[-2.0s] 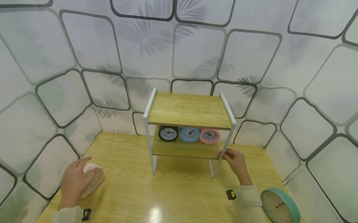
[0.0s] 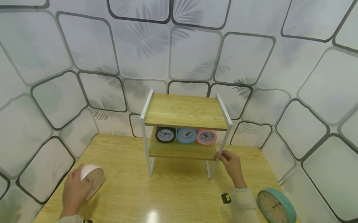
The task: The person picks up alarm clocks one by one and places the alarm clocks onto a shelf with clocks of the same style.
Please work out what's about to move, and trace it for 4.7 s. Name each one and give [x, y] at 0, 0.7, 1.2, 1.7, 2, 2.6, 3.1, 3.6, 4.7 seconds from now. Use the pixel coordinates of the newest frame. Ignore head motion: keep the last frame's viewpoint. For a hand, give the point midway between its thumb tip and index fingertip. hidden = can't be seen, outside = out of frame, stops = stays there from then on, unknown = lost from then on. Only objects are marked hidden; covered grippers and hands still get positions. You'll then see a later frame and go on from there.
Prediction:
left hand: [87, 170] [84, 171] [84, 178] [85, 181] [86, 182] [87, 184] [90, 182] [90, 180] [97, 182]

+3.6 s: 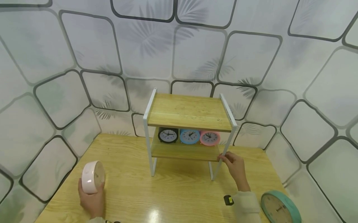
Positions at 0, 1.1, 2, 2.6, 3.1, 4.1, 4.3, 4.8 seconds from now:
large pale pink round alarm clock: [93, 177] [95, 175] [95, 175] [93, 170] [91, 165] [93, 150] [94, 146] [96, 136]
left hand: [92, 179] [99, 182] [97, 181] [95, 176] [94, 171] [96, 155] [96, 150] [97, 139]

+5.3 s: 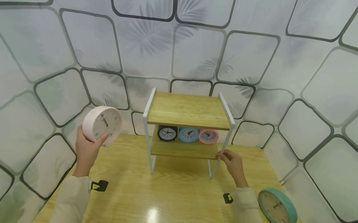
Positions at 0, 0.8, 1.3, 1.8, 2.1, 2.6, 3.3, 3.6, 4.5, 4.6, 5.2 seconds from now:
large pale pink round alarm clock: [102, 125] [109, 107] [118, 96] [129, 91] [138, 88] [158, 89] [169, 96] [168, 95] stops
left hand: [101, 128] [105, 107] [114, 97] [125, 91] [134, 88] [152, 89] [164, 95] [164, 94] stops

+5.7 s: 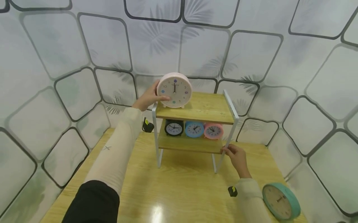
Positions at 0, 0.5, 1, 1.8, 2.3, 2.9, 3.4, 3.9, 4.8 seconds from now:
left hand: [169, 90] [168, 89] [168, 90] [153, 127] [159, 137] stops
right hand: [222, 148] [222, 147] [222, 148] [221, 149] [234, 151] [269, 170] [289, 186] [285, 189] [283, 190]

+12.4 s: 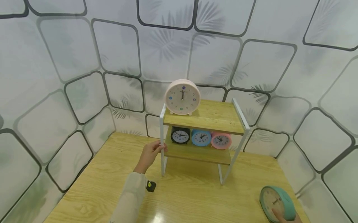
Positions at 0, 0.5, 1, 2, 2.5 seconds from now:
large teal round alarm clock: hidden hidden [276, 201] [280, 172] [284, 154]

